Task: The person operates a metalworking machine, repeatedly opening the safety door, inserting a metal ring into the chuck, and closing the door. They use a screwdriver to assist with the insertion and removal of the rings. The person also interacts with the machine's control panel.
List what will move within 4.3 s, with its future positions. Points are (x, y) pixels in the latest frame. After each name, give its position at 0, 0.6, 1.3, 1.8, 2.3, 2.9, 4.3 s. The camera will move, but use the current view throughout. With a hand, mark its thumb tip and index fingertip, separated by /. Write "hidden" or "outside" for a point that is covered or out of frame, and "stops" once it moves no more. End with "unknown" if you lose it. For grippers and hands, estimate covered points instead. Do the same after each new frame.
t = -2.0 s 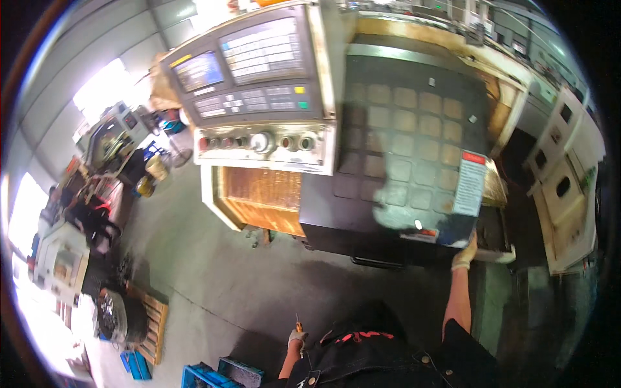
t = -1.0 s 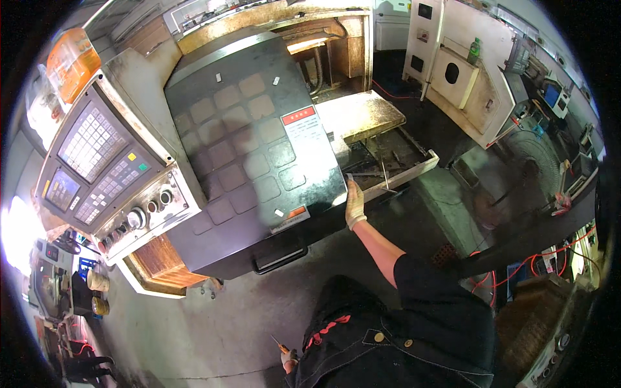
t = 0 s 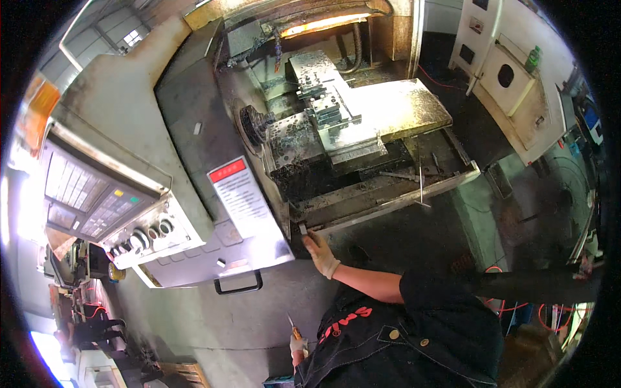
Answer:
orange-handled screwdriver: (295, 331) (323, 272) (308, 228) (285, 183) (283, 160) (271, 161) (203, 288)
gray sliding safety door with pale window grid: (213, 179) (197, 141) stops
metal ring: (304, 230) (289, 129) (293, 125) hidden hidden (277, 117) (277, 117)
left hand: (305, 336)/(298, 334) (332, 279)/(323, 273) (318, 235)/(306, 228) (298, 192)/(288, 190) (290, 170)/(282, 168) (282, 170)/(273, 168) (204, 285)/(198, 275)
right hand: (305, 239)/(307, 231) (292, 144)/(293, 139) (292, 130)/(291, 132) (273, 114)/(279, 115) (279, 120)/(280, 119) (278, 120)/(276, 122) (277, 118)/(278, 112)

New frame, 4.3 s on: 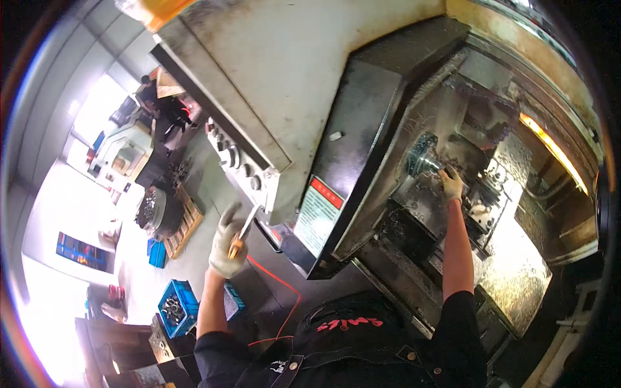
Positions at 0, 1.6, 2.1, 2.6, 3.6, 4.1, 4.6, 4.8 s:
orange-handled screwdriver: (240, 241) (279, 260) (283, 347) (288, 346) (280, 385) outside (303, 386) (299, 381)
gray sliding safety door with pale window grid: (347, 155) (330, 185) (369, 209) (405, 205) stops
metal ring: (441, 170) (407, 201) hidden hidden hidden hidden hidden hidden
metal ring: hidden (315, 293) (358, 358) outside (201, 323) (199, 343) hidden hidden
left hand: (243, 239)/(246, 229) (277, 264)/(275, 251) (288, 356)/(287, 352) (287, 355)/(287, 351) outside outside (308, 383)/(310, 385) (302, 379)/(304, 382)
right hand: (440, 169)/(446, 164) (320, 269)/(321, 267) (381, 328)/(380, 323) (443, 376)/(449, 369) (213, 314)/(210, 316) (203, 337)/(204, 338) (189, 351)/(193, 353) (195, 349)/(198, 350)

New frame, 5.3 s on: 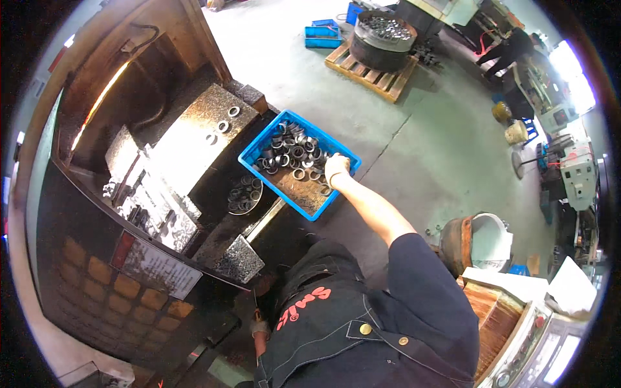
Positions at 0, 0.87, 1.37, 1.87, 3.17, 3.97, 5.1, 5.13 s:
orange-handled screwdriver: (257, 313) (277, 303) (284, 324) (268, 340) (259, 357) (226, 337) (143, 282) (142, 281)
dark sliding safety door with amber window grid: (121, 291) (121, 291) (121, 291) (117, 296) (106, 333) (78, 312) stops
metal ring: hidden (330, 166) (285, 205) hidden hidden (145, 276) hidden hidden
left hand: (267, 320)/(258, 311) (285, 309)/(283, 309) (292, 328)/(286, 328) (276, 343)/(272, 341) (265, 356)/(263, 355) (234, 339)/(225, 333) (149, 283)/(148, 283) (149, 283)/(148, 283)
right hand: (335, 169)/(338, 164) (331, 168)/(332, 166) (277, 189)/(277, 199) (252, 233)/(243, 219) (193, 289)/(191, 280) (143, 266)/(142, 267) (115, 229)/(117, 220) (114, 228)/(117, 221)

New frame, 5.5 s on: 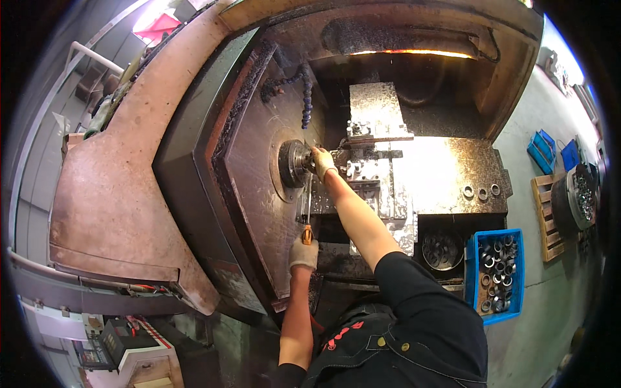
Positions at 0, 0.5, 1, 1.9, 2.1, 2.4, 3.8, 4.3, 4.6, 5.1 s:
orange-handled screwdriver: (308, 229) (302, 206) (298, 213) (311, 241) (308, 258) (266, 356) (199, 331) (323, 235) (334, 192) (332, 267)
metal ring: (312, 160) hidden hidden hidden hidden hidden hidden (363, 274) (401, 275) (370, 295)
left hand: (314, 241)/(308, 240) (303, 223)/(299, 221) (302, 227)/(295, 227) (315, 250)/(310, 245) (315, 267)/(309, 259) (284, 345)/(279, 337) (206, 332)/(187, 320) (325, 250)/(320, 242) (334, 208)/(329, 206) (331, 277)/(328, 268)
right hand: (309, 148)/(308, 150) (306, 166)/(306, 167) (310, 165)/(309, 165) (300, 169)/(301, 167) (300, 169)/(303, 160) (303, 166)/(305, 159) (305, 174)/(307, 164) (358, 269)/(353, 265) (396, 270)/(392, 265) (366, 289)/(362, 283)

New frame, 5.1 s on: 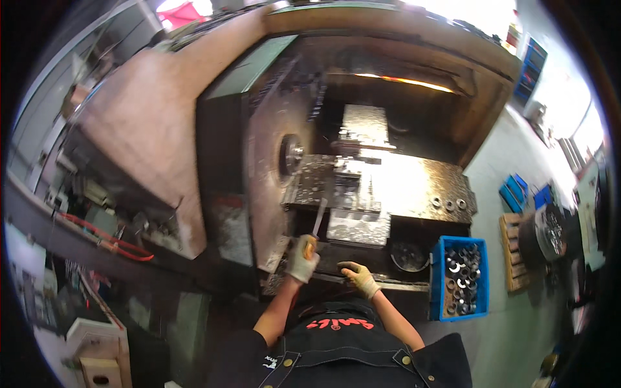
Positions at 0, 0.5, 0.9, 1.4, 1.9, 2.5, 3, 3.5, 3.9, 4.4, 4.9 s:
orange-handled screwdriver: (312, 242) (194, 265) (175, 235) (305, 343) outside outside outside outside outside outside outside
dark sliding safety door with amber window grid: (228, 170) (239, 185) (236, 203) (395, 335) (395, 335) (395, 335) (395, 335) (395, 335) (395, 335) hidden hidden
metal ring: (345, 270) (357, 299) (366, 324) (378, 357) outside outside outside outside outside outside outside
left hand: (309, 251)/(308, 241) (194, 274)/(188, 255) (177, 249)/(173, 228) (301, 355)/(312, 347) outside outside outside outside outside outside outside
right hand: (340, 271)/(336, 266) (266, 301)/(265, 287) (271, 307)/(280, 288) (390, 348)/(387, 341) outside outside outside outside outside outside outside

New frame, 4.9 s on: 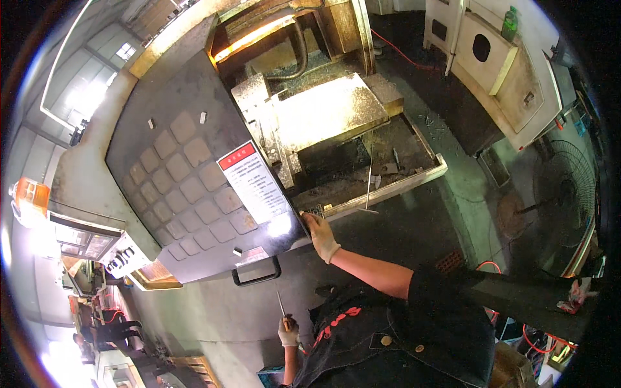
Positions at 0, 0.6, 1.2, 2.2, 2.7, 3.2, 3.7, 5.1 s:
orange-handled screwdriver: (285, 320) (290, 333) (282, 322) (280, 322) (287, 325) (292, 324) (293, 325) (288, 321)
gray sliding safety door with pale window grid: (194, 179) (196, 180) (196, 180) (194, 186) (199, 191) (203, 192) (200, 189) (190, 185)
left hand: (293, 321)/(291, 317) (296, 334)/(292, 330) (292, 324)/(287, 320) (290, 324)/(287, 322) (294, 330)/(290, 327) (300, 328)/(294, 327) (301, 329)/(295, 328) (298, 325)/(290, 320)
right hand: (306, 214)/(297, 216) (305, 213)/(297, 216) (308, 211)/(306, 224) (308, 209)/(302, 222) (304, 212)/(302, 220) (312, 210)/(304, 214) (313, 207)/(303, 212) (299, 216)/(302, 233)

